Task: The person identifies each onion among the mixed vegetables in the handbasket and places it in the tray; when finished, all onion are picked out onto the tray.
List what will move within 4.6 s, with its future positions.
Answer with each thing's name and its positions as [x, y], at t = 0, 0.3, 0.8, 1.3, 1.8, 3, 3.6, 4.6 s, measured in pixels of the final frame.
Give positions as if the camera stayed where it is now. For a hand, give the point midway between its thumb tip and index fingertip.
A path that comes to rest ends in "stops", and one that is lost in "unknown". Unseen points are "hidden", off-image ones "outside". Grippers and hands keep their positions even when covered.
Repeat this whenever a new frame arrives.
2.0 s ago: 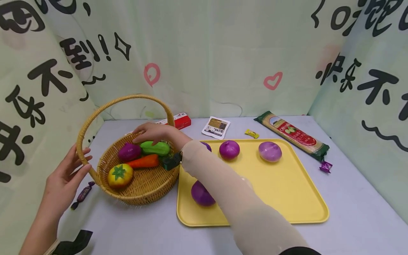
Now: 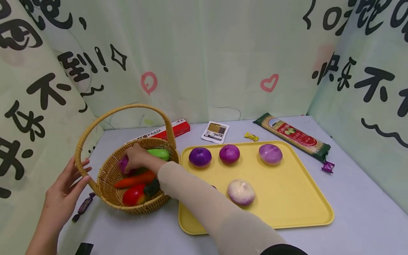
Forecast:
magenta-purple onion: [126, 164] [130, 159] [131, 157] [131, 155] [133, 155] [153, 153] [164, 149] [189, 138]
right hand: [131, 165] [135, 160] [136, 156] [135, 153] [137, 154] [155, 153] [165, 149] [191, 138]

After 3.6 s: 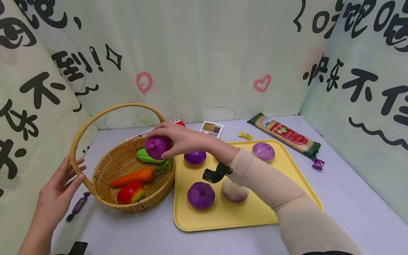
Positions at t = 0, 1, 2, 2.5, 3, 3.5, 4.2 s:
magenta-purple onion: [159, 147] [183, 135] [225, 136] [242, 139] [260, 145] [270, 149] [273, 173]
right hand: [161, 147] [186, 136] [227, 136] [245, 138] [264, 143] [273, 148] [276, 170]

